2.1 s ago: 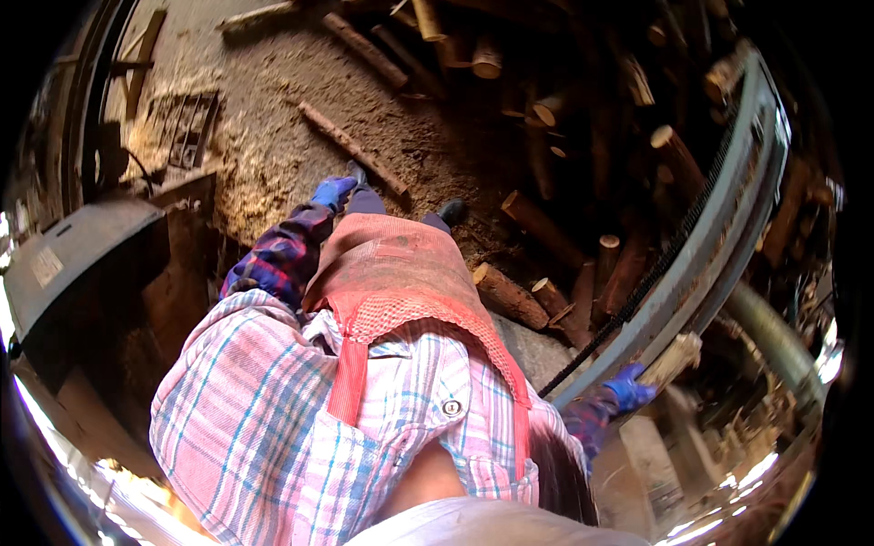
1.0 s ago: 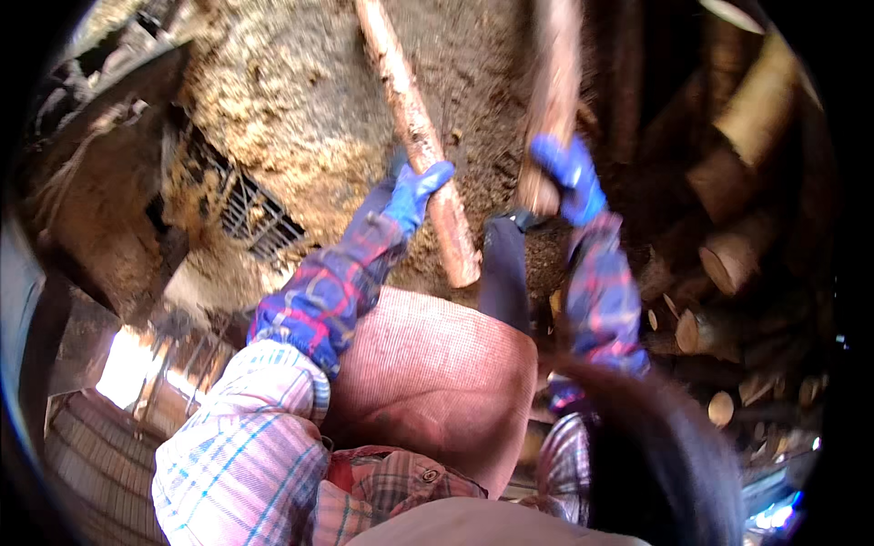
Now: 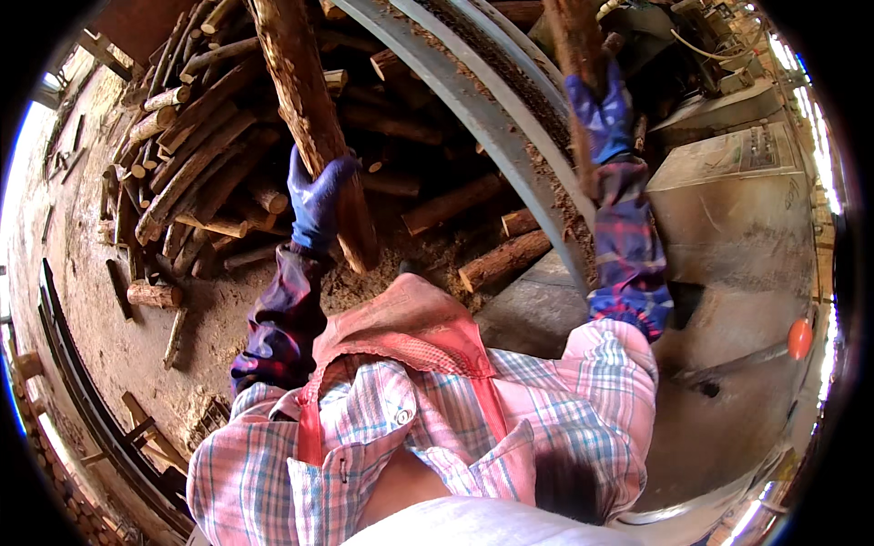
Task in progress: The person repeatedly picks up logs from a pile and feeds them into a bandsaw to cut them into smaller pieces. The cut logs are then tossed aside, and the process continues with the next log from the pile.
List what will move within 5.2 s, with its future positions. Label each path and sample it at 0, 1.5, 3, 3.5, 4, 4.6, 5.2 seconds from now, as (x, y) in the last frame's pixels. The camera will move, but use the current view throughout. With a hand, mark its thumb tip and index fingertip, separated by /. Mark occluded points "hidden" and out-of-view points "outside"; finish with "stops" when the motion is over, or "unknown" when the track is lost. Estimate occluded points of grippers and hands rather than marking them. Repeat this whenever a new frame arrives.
slender knobbly reddish log: (311, 123) (457, 15) hidden (496, 62) (496, 62) hidden hidden
slender brown log: (262, 254) (262, 254) (252, 265) (225, 184) outside (451, 5) (451, 5)
left hand: (347, 162)/(334, 140) (269, 283)/(257, 292) (269, 321)/(276, 320) (219, 171)/(228, 174) (328, 122)/(330, 121) (269, 153)/(272, 163) (253, 62)/(252, 43)
right hand: (587, 76)/(591, 55) (524, 84)/(534, 61) (261, 259)/(273, 269) (245, 208)/(249, 196) outside (393, 10)/outside (339, 10)/outside

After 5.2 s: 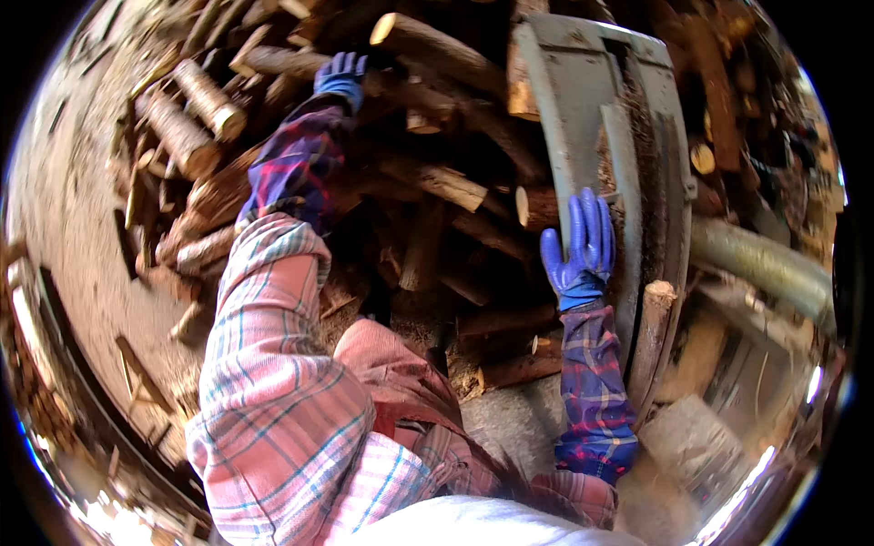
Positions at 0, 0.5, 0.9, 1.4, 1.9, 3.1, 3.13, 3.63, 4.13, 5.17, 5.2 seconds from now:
medium brown log: (358, 76) (430, 116) (534, 482) (711, 359) (639, 437) (639, 437) (639, 437) (639, 437) hidden hidden hidden
thick orange-brown log: (218, 198) (218, 198) (218, 198) (218, 198) (218, 198) (293, 251) (295, 258) (368, 335) (659, 372) (681, 263) (681, 263)
left hand: (356, 91)/(363, 53) (351, 135)/(347, 113) (420, 262)/(438, 253) (490, 349)/(482, 304) (340, 280)/(338, 285) (298, 265)/(304, 239) (298, 279)/(304, 246) (375, 375)/(409, 326) (654, 426)/(673, 349) (340, 130)/(313, 106) (331, 102)/(301, 74)
right hand: (553, 229)/(575, 197) (547, 231)/(576, 194) (478, 389)/(458, 304) (662, 281)/(692, 262) (575, 250)/(613, 220) (395, 247)/(432, 181) (365, 260)/(385, 194) (425, 324)/(383, 314) (689, 321)/(681, 266) (541, 105)/(566, 64) (537, 101)/(560, 60)

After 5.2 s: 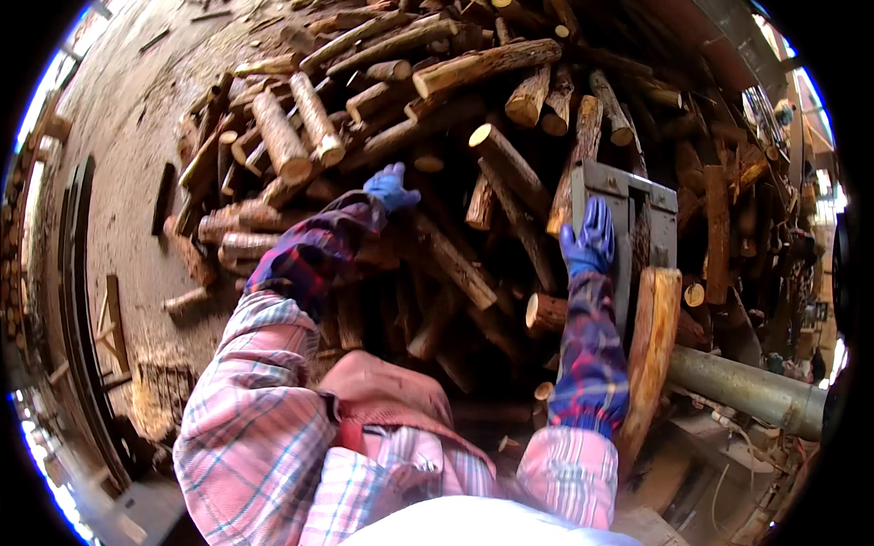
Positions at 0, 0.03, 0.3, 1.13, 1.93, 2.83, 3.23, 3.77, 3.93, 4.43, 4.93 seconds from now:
thick log with patchy reddish bark: (488, 66) (488, 66) (497, 69) (414, 233) (456, 313) (646, 383) stops
thick grey-brown log: (512, 167) (512, 167) (512, 167) (512, 167) (512, 167) (512, 167) (514, 186) (503, 200) (456, 243) (445, 352) (305, 355)
left hand: (417, 202)/(402, 173) (418, 177)/(404, 144) (444, 109)/(439, 68) (387, 301)/(394, 295) (441, 308)/(474, 298) (392, 290)/(387, 290) (500, 196)/(517, 178) (463, 209)/(473, 188) (426, 257)/(421, 252) (426, 372)/(435, 364) (326, 344)/(341, 315)
right hand: (570, 232)/(596, 205) (568, 228)/(593, 201) (573, 242)/(594, 215) (457, 211)/(433, 209) (458, 426)/(505, 375) (597, 279)/(633, 265) (562, 267)/(570, 242) (565, 260)/(574, 237) (563, 254)/(574, 234) (449, 344)/(435, 338) (402, 445)/(374, 397)

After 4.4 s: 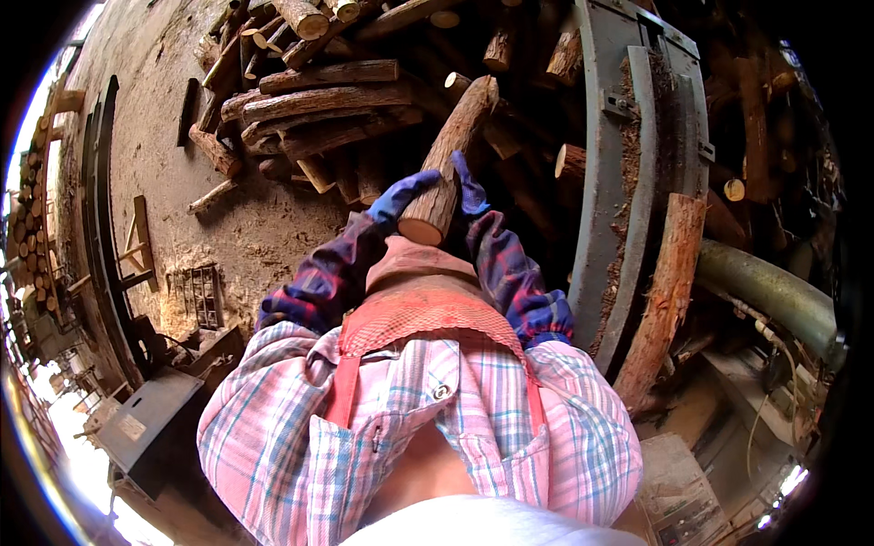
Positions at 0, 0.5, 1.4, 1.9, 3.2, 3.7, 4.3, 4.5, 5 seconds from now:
thick grey-brown log: (451, 157) (272, 102) (663, 157) (671, 211) (671, 211) hidden hidden hidden hidden
thin grey-brown log: (494, 130) (494, 130) (494, 130) (494, 130) (509, 97) (658, 86) (660, 131) stops
left hand: (429, 176)/(442, 175) (313, 125)/(331, 101) (496, 157)/(501, 148) (343, 224)/(348, 230) (536, 118)/(523, 96) (488, 177)/(480, 156) (356, 160)/(358, 166) (315, 61)/(321, 74) (366, 14)/(332, 20)
right hand: (459, 159)/(446, 160) (369, 176)/(348, 143) (648, 209)/(693, 185) (465, 141)/(478, 138) (485, 183)/(509, 160) (649, 161)/(676, 162) (597, 102)/(624, 81) (599, 101)/(618, 79) (609, 116)/(629, 94)

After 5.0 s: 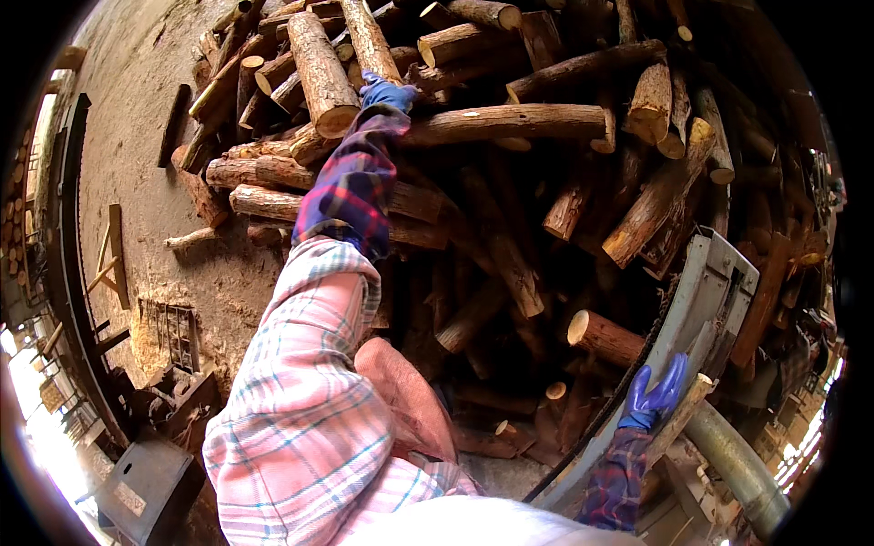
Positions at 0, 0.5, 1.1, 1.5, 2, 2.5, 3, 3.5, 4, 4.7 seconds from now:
pale log with peeling bark: (369, 44) (378, 212) (528, 452) (553, 493) (712, 448) (629, 478) stops
thick pinkish-brown log: (322, 74) (322, 74) (322, 74) (322, 74) (322, 74) (322, 74) (310, 75) (314, 131) (432, 388) (707, 395)
left hand: (419, 94)/(368, 83) (409, 277)/(395, 243) (490, 459)/(498, 430) (560, 444)/(552, 417) (596, 458)/(614, 406) (367, 321)/(369, 309) (352, 102)/(319, 118) (359, 169)/(376, 157) (419, 418)/(427, 404) (507, 458)/(509, 422)
right hand: (652, 369)/(680, 356) (645, 338)/(680, 339) (529, 424)/(536, 370) (503, 501)/(534, 461) (667, 428)/(707, 418) (655, 364)/(694, 350) (659, 349)/(678, 325) (658, 328)/(691, 325) (456, 347)/(418, 349) (680, 381)/(722, 367)

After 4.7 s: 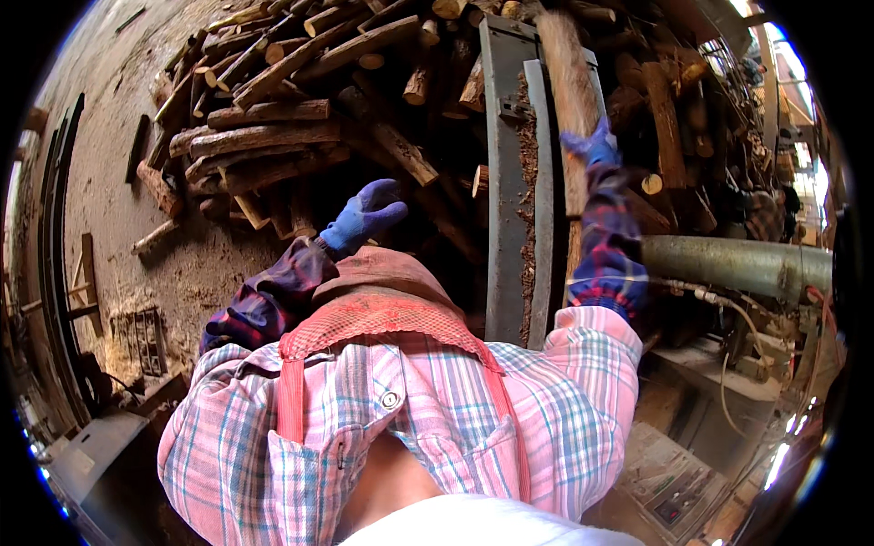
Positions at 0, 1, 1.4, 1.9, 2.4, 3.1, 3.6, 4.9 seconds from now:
thick pinkish-brown log: (574, 102) (499, 111) stops
long rough-barked log: (266, 138) (266, 146) (277, 161) (333, 181) (579, 94) (553, 67) hidden (591, 290)
long brown log: (269, 113) (269, 113) (269, 113) (269, 113) (269, 113) (269, 113) (231, 129) (701, 256)
left hand: (402, 210)/(397, 185) (275, 153)/(281, 155) (275, 151)/(280, 161) (330, 180)/(342, 181) (496, 89)/(505, 82) (277, 201)/(283, 208) (294, 259)/(292, 264) (545, 275)/(583, 224)
right hand: (567, 139)/(607, 119) (361, 210)/(373, 202) (366, 205)/(380, 199) (372, 224)/(375, 211) (565, 114)/(612, 94) (539, 120)/(582, 97) (311, 153)/(318, 134) (587, 251)/(619, 243)

